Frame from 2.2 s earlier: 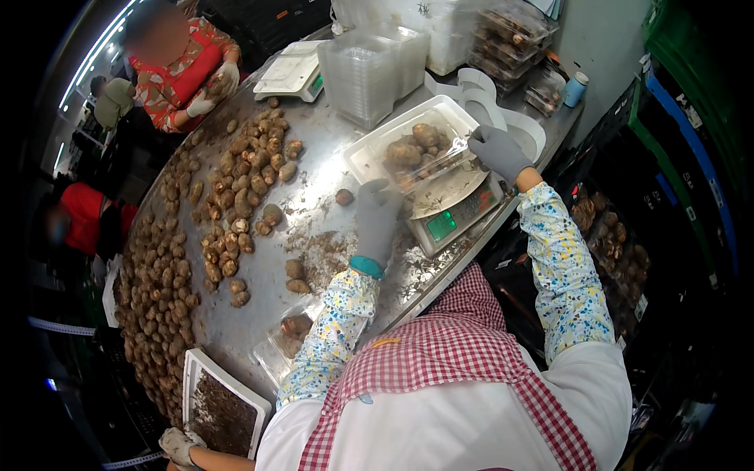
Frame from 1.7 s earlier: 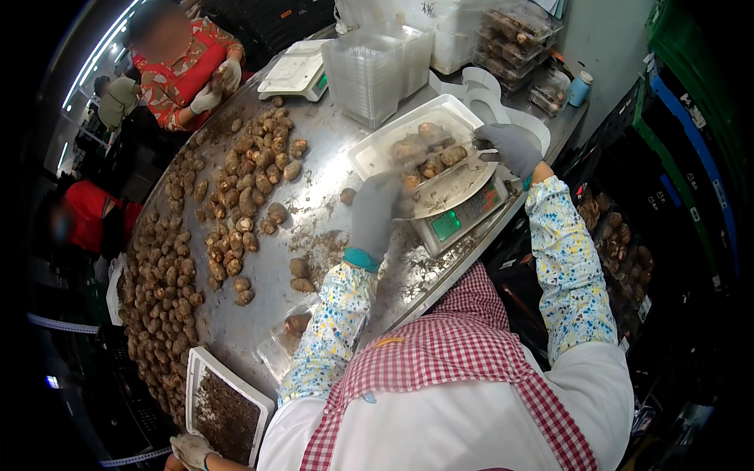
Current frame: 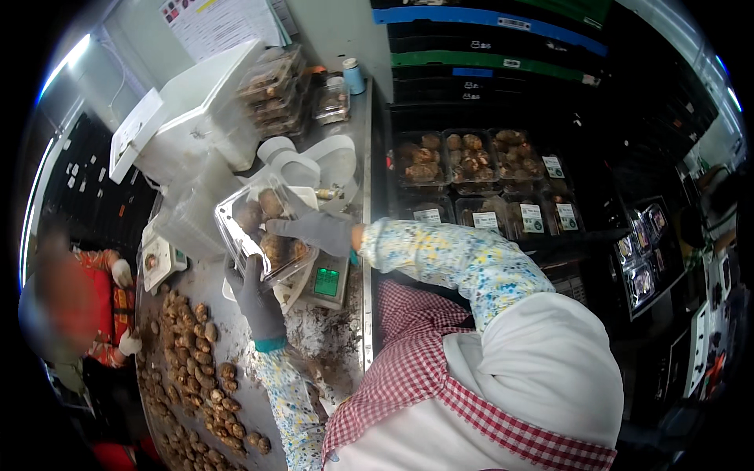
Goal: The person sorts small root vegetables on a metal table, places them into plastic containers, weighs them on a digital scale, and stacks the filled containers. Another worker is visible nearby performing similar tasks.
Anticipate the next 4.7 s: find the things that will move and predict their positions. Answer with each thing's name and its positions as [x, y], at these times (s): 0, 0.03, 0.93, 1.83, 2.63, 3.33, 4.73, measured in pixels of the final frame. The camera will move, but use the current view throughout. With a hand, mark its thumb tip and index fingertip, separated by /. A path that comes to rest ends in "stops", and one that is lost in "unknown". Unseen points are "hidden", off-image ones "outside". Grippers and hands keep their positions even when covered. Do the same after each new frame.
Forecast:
clear plastic clamshell box of taro: [266, 225] [273, 217] [556, 160] [555, 157] hidden hidden hidden
left hand: [251, 259]/[240, 244] [259, 252]/[244, 237] [195, 351]/[196, 337] [215, 404]/[214, 391] [233, 414]/[227, 409] [271, 322]/[262, 315] [271, 422]/[262, 421]
right hand: [270, 230]/[274, 187] [280, 223]/[281, 184] [568, 157]/[573, 158] [579, 155]/[588, 145] [196, 204]/[186, 189] [176, 207]/[182, 196] [251, 349]/[241, 344]

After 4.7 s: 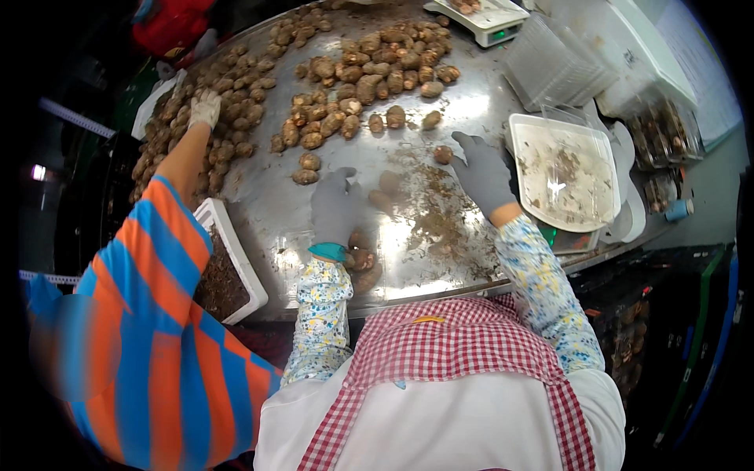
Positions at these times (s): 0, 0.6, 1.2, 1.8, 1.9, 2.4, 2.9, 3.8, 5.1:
brown taro: [390, 183] [460, 193] [469, 202] [480, 213] [475, 224] [470, 243] [465, 243] [487, 214] [593, 207]
oblong brown taro: [382, 201] [408, 202] [440, 203] [426, 208] [430, 205] [453, 214] [456, 227] hidden [590, 179]
plump round taro: [396, 117] [396, 117] [396, 117] [396, 117] [396, 117] [396, 117] [406, 133] [436, 181] [454, 192]
small brown taro: [376, 122] [376, 122] [376, 122] [376, 122] [376, 122] [376, 122] [386, 146] [415, 212] [432, 227]
left hand: [355, 186]/[350, 172] [406, 188]/[399, 156] [433, 221]/[445, 179] [419, 194]/[424, 171] [423, 195]/[424, 167] [397, 186]/[402, 168] [401, 122]/[399, 103] [438, 203]/[445, 163] [452, 222]/[463, 182]
right hand: [459, 157]/[458, 141] [460, 175]/[454, 183] [437, 215]/[448, 196] [472, 216]/[468, 197] [460, 221]/[458, 207] [468, 213]/[449, 209] [468, 216]/[450, 218] [470, 211]/[467, 199] [527, 190]/[538, 167]

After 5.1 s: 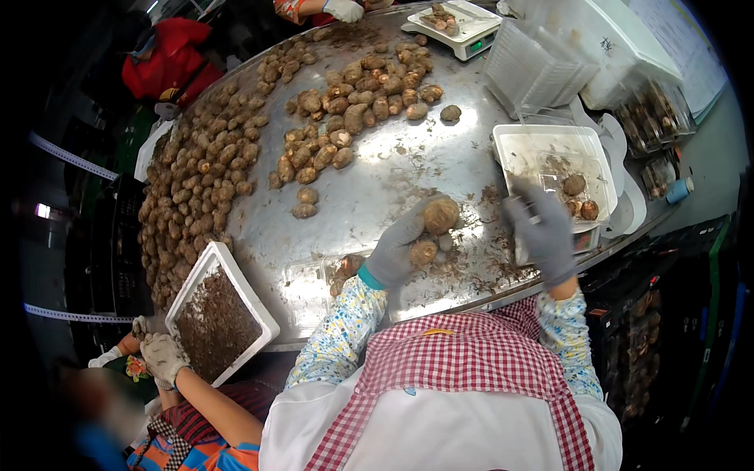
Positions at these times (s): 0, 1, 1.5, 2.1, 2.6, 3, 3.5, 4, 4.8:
plump round taro: [441, 214] hidden hidden [560, 186] stops
small brown taro: [423, 251] hidden hidden [557, 206] [557, 206] [557, 206] hidden hidden hidden
small brown taro: [307, 195] [307, 195] [327, 191] [354, 185] [421, 207] [430, 201] [597, 173] hidden hidden
small oval taro: [304, 211] [304, 211] hidden hidden [401, 218] [416, 215] [577, 174] hidden hidden
taro with a cut tip: hidden hidden hidden hidden [339, 155] [339, 155] hidden hidden [446, 204]
oblong tan taro: hidden hidden hidden hidden [320, 153] [320, 153] hidden hidden [424, 233]
left hand: [440, 244]/[449, 203] [566, 165]/[568, 144] [330, 192]/[308, 169] [363, 202]/[367, 185] [401, 213]/[426, 201] [419, 220]/[439, 188] [354, 180]/[337, 153] [362, 161]/[344, 145] [428, 230]/[441, 202]
right hand: [513, 201]/[521, 176] [593, 190]/[608, 185] [529, 186]/[528, 172] [419, 221]/[424, 186] [425, 233]/[425, 188] [418, 238]/[442, 174] [577, 183]/[603, 153] [499, 184]/[501, 158] [449, 219]/[442, 184]

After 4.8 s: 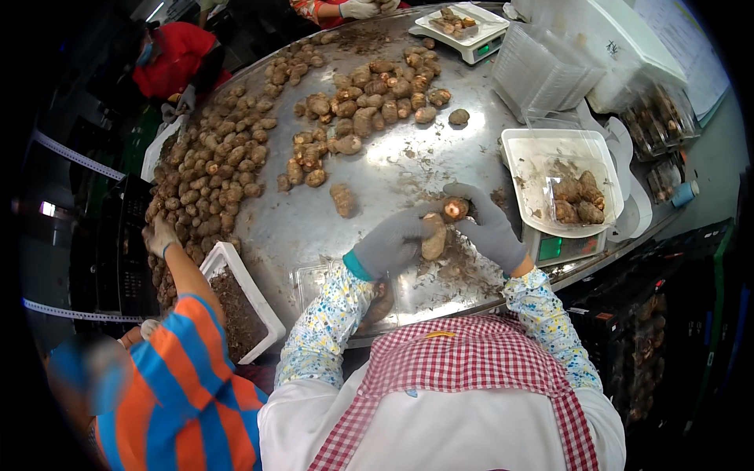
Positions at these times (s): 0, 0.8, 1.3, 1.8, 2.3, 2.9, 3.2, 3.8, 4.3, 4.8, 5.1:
taro with a cut tip: [455, 208] [469, 212] [603, 172] [592, 187] hidden hidden hidden hidden hidden hidden hidden
oblong tan taro: [432, 237] [443, 220] [591, 161] [641, 163] [620, 172] hidden hidden hidden hidden hidden hidden
large oblong taro: [343, 199] [343, 199] [343, 199] [343, 199] [343, 199] [343, 199] [344, 201] [405, 236] [410, 245] [413, 253] [416, 257]
left hand: [437, 234]/[450, 206] [427, 208]/[457, 212] [483, 225]/[498, 235] [417, 216]/[435, 214] [409, 220]/[425, 215] [382, 220]/[380, 212] [350, 188]/[329, 176] [384, 225]/[412, 204] [397, 224]/[430, 216] [402, 235]/[418, 226] [403, 242]/[415, 233]
right hand: [458, 223]/[451, 188] [461, 227]/[472, 196] [582, 174]/[606, 149] [630, 167]/[644, 149] [610, 179]/[626, 155] [627, 190]/[628, 175] [518, 209]/[510, 196] [452, 248]/[445, 237] [452, 245]/[448, 232] [439, 255]/[443, 246] [440, 262]/[442, 258]

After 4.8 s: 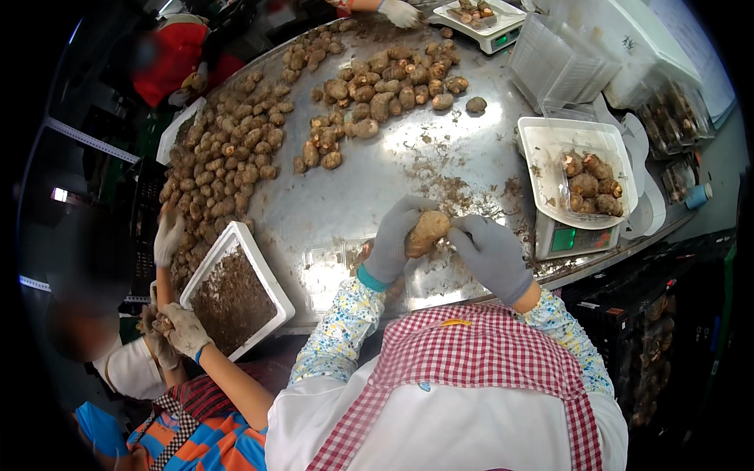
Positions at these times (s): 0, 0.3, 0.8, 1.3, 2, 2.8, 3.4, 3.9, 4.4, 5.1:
large oblong taro: [426, 233] [429, 238] [420, 245] [425, 242] [408, 243] [369, 277] [390, 289] stops
tapered brown taro: hidden hidden [361, 137] [361, 137] [361, 137] [361, 137] [393, 138] [390, 158] [439, 179] [470, 197]
left hand: [416, 216]/[433, 208] [417, 222]/[430, 214] [439, 242]/[439, 222] [411, 233]/[420, 226] [405, 221]/[426, 219] [381, 281]/[359, 265] [399, 146]/[388, 130] [379, 156]/[402, 156] [404, 167]/[400, 145] [390, 157]/[407, 149]
right hand: [452, 236]/[457, 228] [453, 243]/[455, 240] [447, 238]/[445, 240] [447, 247]/[448, 248] [457, 231]/[456, 222] [446, 247]/[442, 232] [447, 245]/[447, 242] [442, 232]/[440, 230] [435, 200]/[443, 193] [448, 220]/[450, 207]

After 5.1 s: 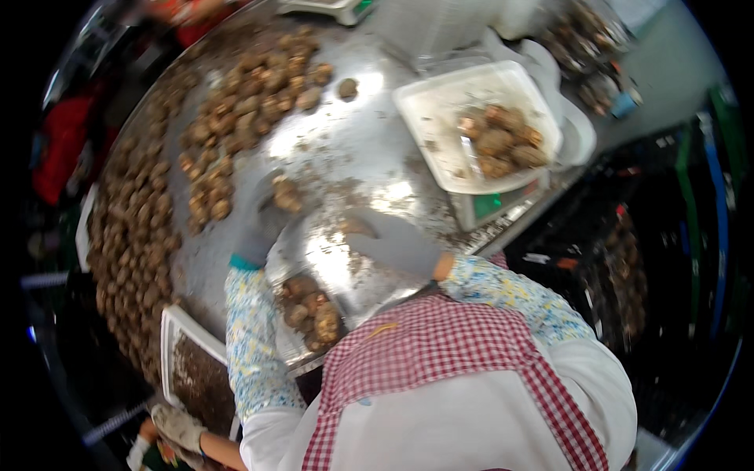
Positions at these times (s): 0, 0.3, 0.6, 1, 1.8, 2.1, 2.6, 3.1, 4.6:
tapered brown taro: [357, 226] [382, 251] [471, 235] hidden hidden hidden hidden hidden hidden
small knobby taro: [286, 194] [322, 232] [340, 242] [353, 249] [374, 234] [358, 228] [307, 214] [318, 216] [318, 216]
left hand: [271, 187]/[286, 170] [303, 207]/[319, 199] [326, 211]/[336, 206] [342, 210]/[352, 207] [348, 195]/[359, 187] [350, 210]/[359, 197] [330, 212]/[317, 189] [250, 149]/[234, 148] [493, 154]/[502, 137]
right hand: [350, 240]/[351, 217] [360, 258]/[363, 232] [429, 229]/[436, 209] [529, 141]/[534, 126] [582, 173]/[580, 165] [548, 165]/[558, 149] [539, 153]/[547, 139] [568, 154]/[568, 137] [561, 111]/[546, 118]

